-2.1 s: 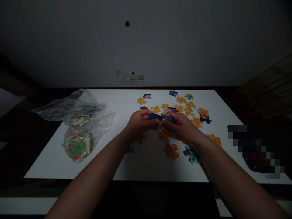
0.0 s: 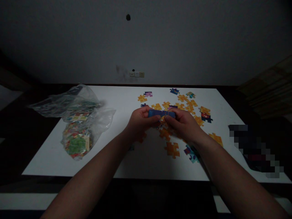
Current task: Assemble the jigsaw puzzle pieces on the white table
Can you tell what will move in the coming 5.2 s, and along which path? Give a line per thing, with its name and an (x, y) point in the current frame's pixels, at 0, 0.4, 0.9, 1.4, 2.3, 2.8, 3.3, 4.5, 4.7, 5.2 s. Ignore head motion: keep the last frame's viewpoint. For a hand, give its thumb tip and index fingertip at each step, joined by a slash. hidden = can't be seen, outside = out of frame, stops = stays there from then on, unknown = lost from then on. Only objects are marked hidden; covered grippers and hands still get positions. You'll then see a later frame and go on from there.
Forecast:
blue corner puzzle piece with green spot: (155, 114) (154, 115) (153, 112) (151, 111) (150, 110) (150, 111) (151, 109) (142, 105) (138, 101) (129, 106)
blue puzzle piece with orange curl: (167, 116) (166, 116) (164, 116) (163, 113) (163, 112) (163, 112) (180, 110) (166, 147) stops
left hand: (163, 118)/(155, 114) (162, 118)/(156, 115) (159, 113)/(155, 111) (145, 104)/(150, 107) (134, 100)/(151, 103) (143, 102)/(152, 105) (151, 109)/(152, 108) (145, 104)/(143, 104) (140, 102)/(137, 98) (130, 105)/(129, 103)
right hand: (162, 117)/(169, 122) (162, 117)/(170, 123) (165, 111)/(167, 120) (170, 106)/(167, 112) (176, 101)/(168, 109) (170, 105)/(167, 112) (177, 110)/(175, 108) (166, 114)/(166, 119) (175, 106)/(171, 109) (191, 107)/(186, 108)

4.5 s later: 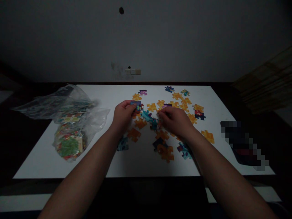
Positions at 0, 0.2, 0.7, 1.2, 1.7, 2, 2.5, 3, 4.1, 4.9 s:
blue corner puzzle piece with green spot: (136, 105) (131, 100) (123, 105) (126, 106) (128, 108) (127, 107) (124, 107) (127, 109) stops
yellow face-down puzzle piece: (198, 108) (198, 108) (198, 108) (198, 108) (198, 108) (198, 108) (198, 108) (198, 108) (201, 100) (200, 106)
left hand: (138, 103)/(137, 103) (133, 101)/(131, 97) (124, 104)/(124, 102) (129, 105)/(126, 101) (133, 108)/(129, 107) (132, 107)/(130, 107) (127, 104)/(127, 105) (129, 108)/(129, 106) (133, 111)/(132, 106) (134, 111)/(132, 106)
right hand: (160, 113)/(160, 118) (168, 105)/(165, 107) (184, 105)/(179, 107) (177, 109)/(171, 108) (198, 102)/(194, 100) (195, 104)/(192, 101) (202, 99)/(200, 100) (224, 97)/(215, 96) (198, 103)/(198, 104) (198, 107)/(198, 104)

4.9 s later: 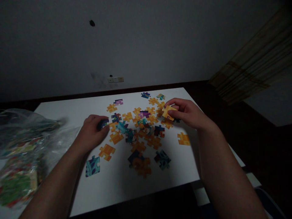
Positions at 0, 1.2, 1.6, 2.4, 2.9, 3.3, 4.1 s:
teal and green puzzle piece: (161, 97) (161, 97) (161, 97) (164, 97) (147, 118) (150, 119) (156, 114)
left hand: (108, 125)/(108, 119) (108, 125)/(108, 119) (108, 125)/(109, 119) (109, 126)/(110, 120) (109, 125)/(111, 119) (124, 128)/(127, 123) (132, 125)/(136, 117)
right hand: (166, 114)/(167, 111) (169, 100)/(174, 109) (172, 98)/(172, 107) (162, 101)/(163, 100) (140, 111)/(146, 116) (145, 110)/(149, 115) (155, 107)/(156, 111)

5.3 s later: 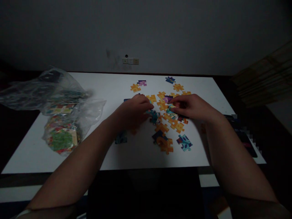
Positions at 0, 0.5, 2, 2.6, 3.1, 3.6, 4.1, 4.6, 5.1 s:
blue puzzle piece with orange curl: (159, 138) hidden (157, 129) (156, 125) (157, 128) stops
dark blue patterned puzzle piece: (170, 80) (170, 80) (171, 81) (177, 93) (164, 102) (160, 98) (176, 103) (179, 102) (180, 104)
left hand: (149, 116)/(153, 112) (155, 138)/(159, 135) (158, 136)/(158, 130) (160, 124)/(160, 119) (161, 115)/(161, 115) (151, 103)/(150, 111) (140, 112)/(143, 101) (144, 112)/(146, 105) (133, 102)/(134, 95)
right hand: (170, 110)/(167, 104) (171, 110)/(167, 105) (168, 86)/(167, 81) (179, 81)/(179, 84) (165, 93)/(166, 95) (167, 94)/(164, 93) (179, 99)/(173, 100) (181, 98)/(177, 98) (174, 109)/(171, 102)

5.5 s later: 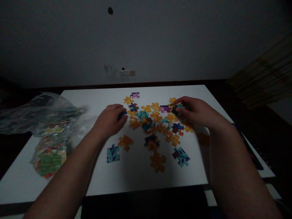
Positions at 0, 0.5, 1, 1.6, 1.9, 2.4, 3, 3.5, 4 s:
blue puzzle piece with red-orange pattern: (178, 129) (178, 129) (178, 129) (178, 129) (177, 129) (176, 128) (175, 125) (161, 123) (152, 124)
navy, teal and magenta puzzle piece: (133, 107) (133, 107) (136, 105) (137, 105) (147, 114) (153, 118) (153, 118) hidden hidden
left hand: (127, 116)/(127, 112) (128, 113)/(129, 107) (134, 110)/(135, 107) (135, 106)/(135, 102) (150, 114)/(150, 111) (131, 110)/(134, 107) (128, 115)/(134, 114) (143, 125)/(146, 125) (147, 126)/(149, 120)
right hand: (175, 111)/(173, 111) (179, 110)/(173, 111) (170, 122)/(169, 118) (181, 121)/(179, 118) (180, 135)/(178, 126) (180, 133)/(176, 124) (175, 129)/(177, 128) (158, 118)/(155, 125) (152, 121)/(151, 124)

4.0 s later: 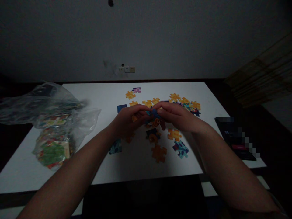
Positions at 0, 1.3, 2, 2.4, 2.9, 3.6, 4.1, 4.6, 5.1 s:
blue puzzle piece with orange curl: (153, 135) (155, 106) (153, 119) (156, 106) (155, 108) hidden hidden hidden hidden
blue puzzle piece with red-orange pattern: (154, 116) (142, 108) (139, 108) (141, 108) (143, 110) (141, 116) (139, 111) (142, 111) (142, 111)
left hand: (149, 119)/(151, 113) (145, 112)/(142, 103) (142, 110)/(139, 104) (144, 112)/(140, 105) (147, 114)/(144, 108) (146, 120)/(146, 116) (140, 114)/(143, 110) (147, 114)/(146, 107) (147, 114)/(146, 107)
right hand: (154, 113)/(153, 117) (158, 106)/(162, 108) (155, 116)/(160, 120) (158, 104)/(163, 109) (154, 106)/(160, 110) (163, 106)/(164, 109) (155, 117)/(154, 112) (154, 115)/(153, 114) (157, 113)/(152, 107)

